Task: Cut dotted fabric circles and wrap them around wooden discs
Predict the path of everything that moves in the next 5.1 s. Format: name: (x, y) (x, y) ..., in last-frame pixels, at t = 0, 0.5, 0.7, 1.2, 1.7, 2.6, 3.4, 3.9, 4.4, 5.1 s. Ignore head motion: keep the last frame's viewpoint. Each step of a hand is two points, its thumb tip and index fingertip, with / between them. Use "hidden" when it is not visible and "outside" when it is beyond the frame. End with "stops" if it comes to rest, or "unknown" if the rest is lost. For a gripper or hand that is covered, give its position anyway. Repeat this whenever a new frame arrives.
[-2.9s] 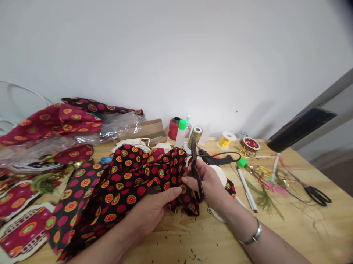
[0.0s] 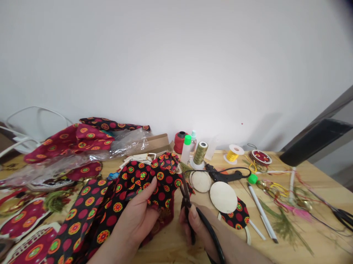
black dotted fabric: (115, 205) (116, 203) (116, 204) (109, 208) (109, 215) (110, 215) (113, 214) stops
large black scissors: (195, 220) (197, 217) (197, 217) (193, 244) (196, 263) stops
left hand: (159, 180)/(165, 174) (158, 180)/(164, 172) (157, 180)/(162, 171) (149, 176)/(153, 165) (163, 185)/(169, 174) (166, 187)/(171, 172) (169, 186)/(172, 175) (168, 185)/(173, 178) (167, 184)/(172, 180) (165, 183)/(170, 179)
right hand: (189, 209)/(185, 228) (192, 203)/(189, 223) (192, 204)/(188, 224) outside/(202, 245) (193, 199)/(186, 200) (180, 188)/(185, 183) (171, 179)/(178, 180) (178, 183)/(186, 191) (180, 199)/(183, 198) (188, 191)/(191, 198)

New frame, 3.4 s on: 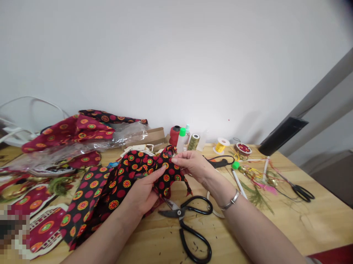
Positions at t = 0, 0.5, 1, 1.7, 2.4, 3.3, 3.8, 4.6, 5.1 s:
black dotted fabric: (121, 189) (122, 189) (121, 189) (122, 189) (123, 187) (132, 187) (135, 184) (142, 188) (135, 185)
large black scissors: (189, 221) (189, 221) (189, 221) (189, 221) (189, 221) (189, 221) (189, 221) (198, 231) (210, 246)
left hand: (167, 169)/(169, 160) (166, 168)/(170, 162) (165, 167)/(169, 164) (163, 167)/(167, 163) (160, 166)/(165, 162) (181, 181)/(183, 174) (166, 174)/(168, 170) (184, 206)/(201, 201) (179, 197)/(185, 186)
right hand: (169, 161)/(175, 163) (176, 163)/(181, 171) (176, 177)/(178, 178) (183, 171)/(185, 177) (200, 229)/(188, 209) (186, 188)/(183, 179) (192, 178)/(193, 182) (208, 227)/(202, 222) (238, 263)/(210, 232)

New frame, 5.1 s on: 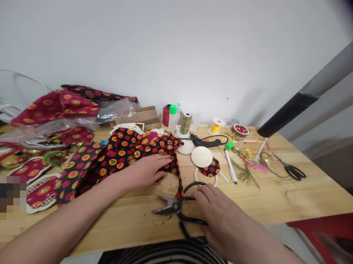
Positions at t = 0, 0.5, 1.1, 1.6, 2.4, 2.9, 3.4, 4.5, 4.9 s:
black dotted fabric: (120, 159) (122, 163) (118, 163) (116, 163) (119, 168) (120, 173) (119, 176) (117, 179) (116, 179)
large black scissors: (185, 210) (249, 174) (246, 176) stops
left hand: (165, 172)/(173, 162) (155, 180)/(163, 174) (125, 191)/(134, 179) (136, 185)/(156, 179) (145, 201)/(152, 193) unknown
right hand: (211, 225)/(189, 200) (250, 182)/(254, 176) (184, 181)/(170, 172) (186, 187)/(180, 187) (180, 171)/(168, 161) (181, 174)/(171, 162) (175, 177)/(170, 174) (211, 259)/outside (188, 196)/(179, 183)

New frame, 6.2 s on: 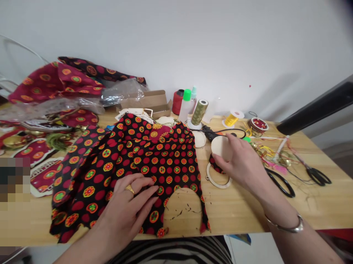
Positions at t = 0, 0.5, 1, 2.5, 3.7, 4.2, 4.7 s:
round wooden disc: (222, 149) (193, 163) (187, 198) (183, 173) (184, 173) stops
left hand: (151, 195)/(160, 188) (150, 198)/(158, 193) (152, 196)/(162, 184) (159, 190)/(165, 185) (159, 189)/(165, 185) (171, 188)/(185, 181) (180, 179)/(188, 184)
right hand: (216, 154)/(223, 135) (189, 173)/(192, 147) (193, 219)/(183, 177) (186, 186)/(179, 161) (203, 176)/(187, 168) (209, 203)/(196, 205) (215, 196)/(204, 199)

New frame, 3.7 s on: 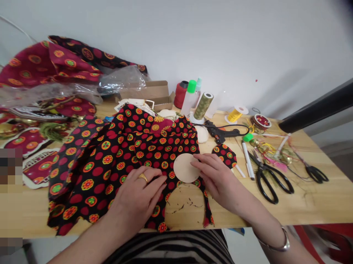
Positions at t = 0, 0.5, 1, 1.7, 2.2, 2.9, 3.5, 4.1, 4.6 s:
white marker pen: (248, 160) (248, 160) (248, 160) (248, 160) (252, 154) (242, 182) (227, 186) (234, 178) (233, 181)
left hand: (161, 183)/(167, 179) (174, 183)/(188, 176) (182, 174)/(190, 179) (176, 175)/(189, 172) (179, 173)/(188, 172) (186, 174)/(190, 173) stops
right hand: (206, 171)/(190, 163) (211, 198)/(199, 199) (217, 191)/(206, 194) (258, 157)/(252, 155) (250, 154)/(249, 144) (220, 179)/(213, 178) (208, 185)/(208, 191) (215, 177)/(216, 183) (215, 179)/(216, 186)

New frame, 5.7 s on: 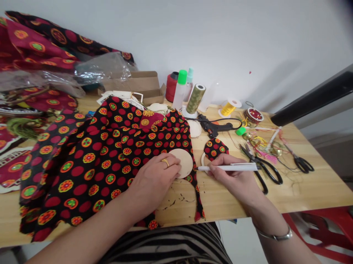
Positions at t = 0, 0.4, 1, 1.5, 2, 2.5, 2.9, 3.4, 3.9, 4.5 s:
white marker pen: (228, 168) (218, 177) (227, 166) (217, 178) (226, 172) (225, 175) (219, 179) (223, 171) (227, 164) (218, 176)
right hand: (210, 167)/(212, 173) (200, 178)/(201, 184) (210, 167)/(211, 171) (198, 179)/(199, 184) (208, 172)/(209, 177) (206, 176)/(206, 180) (203, 181)/(200, 183) (206, 174)/(206, 177) (209, 167)/(210, 168) (203, 179)/(200, 182)

